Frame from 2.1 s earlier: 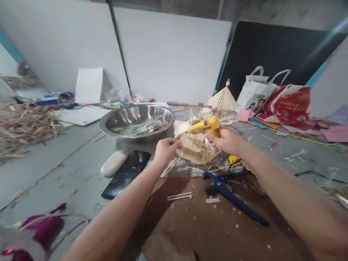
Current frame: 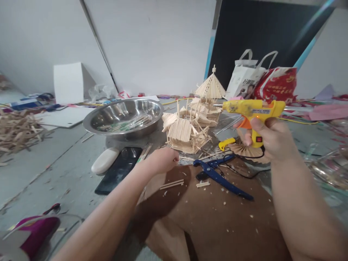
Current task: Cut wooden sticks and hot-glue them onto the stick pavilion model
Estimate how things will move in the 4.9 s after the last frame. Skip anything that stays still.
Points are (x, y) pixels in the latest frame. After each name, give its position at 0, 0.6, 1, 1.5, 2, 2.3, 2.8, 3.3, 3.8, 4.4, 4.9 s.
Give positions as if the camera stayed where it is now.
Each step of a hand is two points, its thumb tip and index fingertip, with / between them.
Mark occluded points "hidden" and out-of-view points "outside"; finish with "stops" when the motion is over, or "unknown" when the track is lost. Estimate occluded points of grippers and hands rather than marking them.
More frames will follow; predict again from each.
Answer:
yellow hot glue gun: (253, 114) (250, 113) (250, 113) (247, 114) (252, 117) (256, 120) (255, 113) (263, 111) (261, 112) stops
left hand: (174, 162)/(176, 165) (172, 161)/(184, 160) (166, 158)/(168, 160) (204, 189)/(200, 185) (197, 188)/(197, 187) (193, 177)/(194, 177) (231, 171)/(231, 172) (230, 171)/(231, 165) (167, 138)/(169, 135) (168, 133)/(167, 139) (169, 132)/(168, 140)
right hand: (251, 121)/(246, 121) (249, 120)/(241, 118) (248, 120)/(241, 116) (244, 121)/(237, 122) (250, 121)/(246, 127) (254, 125)/(251, 130) (253, 119)/(246, 119) (266, 116)/(258, 117) (260, 118)/(254, 117) (259, 118)/(252, 120) (257, 119)/(250, 120)

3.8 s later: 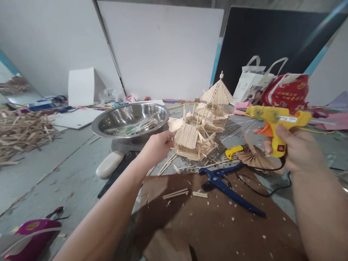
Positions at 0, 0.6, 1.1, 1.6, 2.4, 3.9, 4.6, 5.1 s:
yellow hot glue gun: (276, 120) (275, 122) (274, 122) (238, 125) (196, 127) (193, 133) (197, 128) (198, 127)
left hand: (173, 143)/(175, 140) (175, 138)/(173, 144) (175, 137)/(174, 145) (175, 138)/(173, 145) (170, 140)/(167, 148) (171, 140)/(167, 148) (172, 140)/(169, 148) (173, 141)/(171, 148)

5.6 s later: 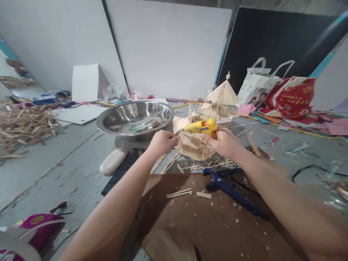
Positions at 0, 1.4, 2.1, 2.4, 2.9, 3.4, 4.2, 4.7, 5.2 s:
yellow hot glue gun: (203, 127) (230, 119) (296, 116) (292, 116) (284, 116) (282, 119) (277, 123) (273, 124) (269, 125)
left hand: (180, 139)/(177, 146) (174, 135)/(169, 144) (200, 184)/(200, 186) (210, 173)/(205, 176) (218, 164)/(218, 167) (219, 163)/(219, 162) (178, 138)/(176, 142) stops
right hand: (203, 134)/(203, 132) (228, 128)/(227, 131) (290, 123)/(281, 122) (287, 123)/(277, 123) (280, 124)/(271, 126) (277, 127)/(268, 129) (271, 128)/(266, 134) unknown

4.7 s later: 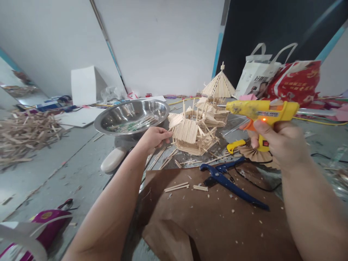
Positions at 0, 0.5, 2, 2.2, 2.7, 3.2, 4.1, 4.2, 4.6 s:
yellow hot glue gun: (262, 114) (258, 116) (194, 123) (194, 123) (194, 123) (193, 127) (192, 127) (192, 127) (196, 124)

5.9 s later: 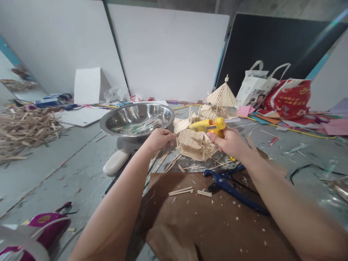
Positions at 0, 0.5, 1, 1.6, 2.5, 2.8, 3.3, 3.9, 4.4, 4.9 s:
yellow hot glue gun: (210, 125) (274, 120) (295, 115) (296, 114) (292, 116) (291, 116) (288, 117) stops
left hand: (176, 136)/(174, 142) (174, 128)/(171, 134) (175, 159)/(174, 162) (181, 169)/(184, 171) (177, 168)/(177, 169) (177, 163)/(177, 165) (175, 164)/(176, 165) (179, 177)/(178, 175) (180, 180)/(180, 178) (187, 175)/(181, 180)
right hand: (209, 134)/(210, 135) (266, 125)/(260, 126) (287, 122)/(281, 122) (287, 122)/(281, 125) (285, 124)/(281, 126) (283, 124)/(278, 127) (280, 125)/(276, 129) (278, 126)/(275, 128) (278, 126)/(273, 129) (280, 124)/(276, 126)

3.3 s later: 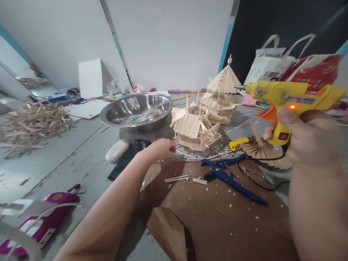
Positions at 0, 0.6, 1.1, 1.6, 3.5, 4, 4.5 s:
yellow hot glue gun: (290, 100) (287, 100) (286, 100) (289, 99) (297, 94) (300, 94) (293, 96)
left hand: (171, 154)/(173, 154) (175, 165)/(174, 164) (175, 168)/(176, 167) (182, 164)/(177, 168) (221, 150)/(223, 151) unknown
right hand: (280, 110)/(275, 115) (277, 111)/(273, 114) (276, 111)/(271, 114) (279, 109)/(274, 112) (288, 106)/(279, 108) (292, 106)/(281, 108) (285, 107)/(279, 108)

